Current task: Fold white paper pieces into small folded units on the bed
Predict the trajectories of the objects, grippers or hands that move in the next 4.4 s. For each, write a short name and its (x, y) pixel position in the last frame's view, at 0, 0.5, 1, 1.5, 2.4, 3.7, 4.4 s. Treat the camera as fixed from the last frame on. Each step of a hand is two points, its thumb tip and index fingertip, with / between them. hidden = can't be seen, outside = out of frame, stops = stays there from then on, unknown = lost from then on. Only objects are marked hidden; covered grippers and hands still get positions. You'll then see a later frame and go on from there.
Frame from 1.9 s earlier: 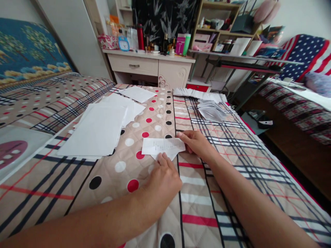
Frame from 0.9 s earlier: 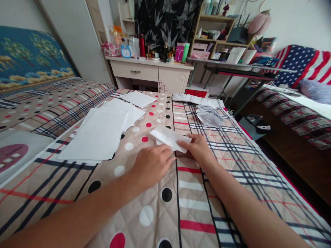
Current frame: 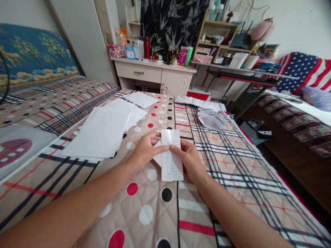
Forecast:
folded white paper with printed text: (170, 155) (171, 157) (169, 159) (169, 165) (174, 151) (174, 144) (177, 139)
left hand: (172, 147)/(166, 137) (169, 142)/(166, 140) (169, 145)/(162, 137) (169, 152)/(167, 148) (176, 156)/(172, 147) (175, 150)/(172, 150) (169, 144)/(166, 148)
right hand: (170, 146)/(170, 145) (169, 147)/(167, 146) (167, 149)/(168, 151) (164, 154)/(165, 155) (175, 142)/(175, 142) (180, 139)/(181, 139) (196, 132)/(194, 143)

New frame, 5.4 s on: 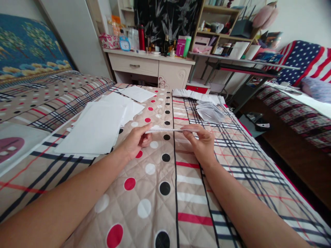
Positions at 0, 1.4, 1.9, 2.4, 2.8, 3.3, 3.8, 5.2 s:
folded white paper with printed text: (168, 130) (165, 149) (165, 150) (165, 150) (163, 150) (164, 151) (165, 150) (168, 144)
left hand: (155, 125)/(149, 138) (156, 141)/(160, 143) (154, 141)/(158, 145) (150, 144)/(154, 149) (144, 144)/(151, 150) (144, 149)/(149, 151) (160, 149)/(156, 142) (169, 141)/(168, 141)
right hand: (184, 131)/(183, 130) (179, 143)/(173, 144) (180, 144)/(173, 146) (180, 145)/(174, 149) (180, 146)/(174, 150) (180, 146)/(174, 150) (176, 147)/(174, 145) (173, 142)/(173, 144)

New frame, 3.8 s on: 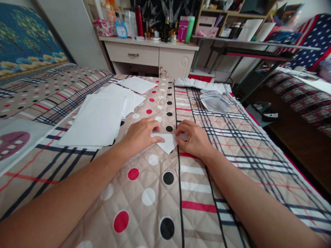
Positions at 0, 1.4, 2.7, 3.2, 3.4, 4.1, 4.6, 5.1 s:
folded white paper with printed text: (168, 141) (171, 135) (171, 137) (171, 130) (170, 133) (170, 132) (169, 135) (158, 130)
left hand: (163, 140)/(158, 133) (172, 132)/(171, 132) (169, 131)/(166, 133) (155, 115)/(153, 119) (162, 119)/(160, 117) (168, 128)/(162, 129) (167, 127)/(163, 130) (152, 120)/(153, 123)
right hand: (179, 138)/(177, 136) (176, 133)/(176, 135) (177, 133)/(175, 137) (185, 127)/(184, 133) (180, 129)/(179, 135) (175, 130)/(179, 132) (181, 130)/(178, 134) (194, 117)/(193, 123)

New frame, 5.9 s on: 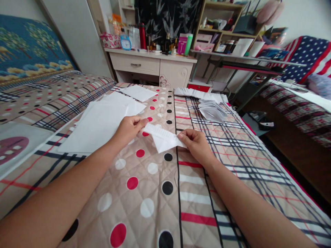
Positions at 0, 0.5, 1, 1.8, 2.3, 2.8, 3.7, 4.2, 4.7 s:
folded white paper with printed text: (163, 138) (164, 146) (162, 144) (157, 151) (169, 134) (166, 134) (175, 143) (173, 144) (168, 135)
left hand: (149, 119)/(144, 129) (171, 137)/(166, 134) (154, 121)/(151, 125) (155, 121)/(151, 129) (167, 133)/(162, 125) (167, 133)/(162, 128) (167, 140)/(170, 140) (163, 142)/(167, 143) (170, 145)/(163, 148)
right hand: (178, 134)/(180, 141) (168, 140)/(171, 145) (167, 141)/(171, 147) (163, 148)/(167, 161) (174, 135)/(176, 143) (173, 134)/(172, 143) (175, 141)/(178, 143) (177, 139)/(179, 144) (180, 130)/(179, 144)

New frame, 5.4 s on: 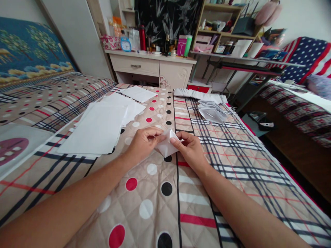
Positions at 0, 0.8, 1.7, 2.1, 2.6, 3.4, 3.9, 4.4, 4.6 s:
left hand: (168, 135)/(166, 140) (167, 139)/(167, 137) (169, 138)/(164, 131) (169, 138)/(165, 138) (166, 133)/(163, 134) (161, 130)/(163, 126) (169, 144)/(168, 126) (167, 137)/(170, 134) (166, 137)/(168, 135)
right hand: (170, 138)/(172, 143) (171, 136)/(177, 147) (172, 139)/(174, 147) (171, 138)/(173, 146) (176, 135)/(170, 134) (173, 136)/(178, 144) (173, 137)/(179, 145) (172, 136)/(177, 147) (170, 137)/(177, 148)

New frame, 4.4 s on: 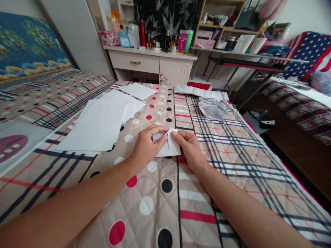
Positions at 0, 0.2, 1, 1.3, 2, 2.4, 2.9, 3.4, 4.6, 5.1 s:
folded white paper with printed text: (168, 143) (167, 144) (169, 148) (168, 149) (170, 145) (170, 138) (171, 139) (169, 146) (176, 141) (175, 143)
left hand: (167, 135)/(170, 132) (166, 134)/(168, 132) (169, 138)/(172, 137) (169, 138)/(170, 129) (173, 144)/(170, 139) (164, 135)/(166, 137) (165, 138)/(172, 134) (172, 137)/(171, 141) (181, 151)/(169, 158) (181, 161)/(166, 165)
right hand: (172, 133)/(177, 144) (170, 134)/(177, 145) (172, 138)/(180, 146) (170, 135)/(177, 146) (169, 137)/(173, 140) (172, 137)/(176, 139) (176, 141)/(174, 142) (173, 136)/(174, 141) (186, 126)/(185, 132) (183, 127)/(184, 132)

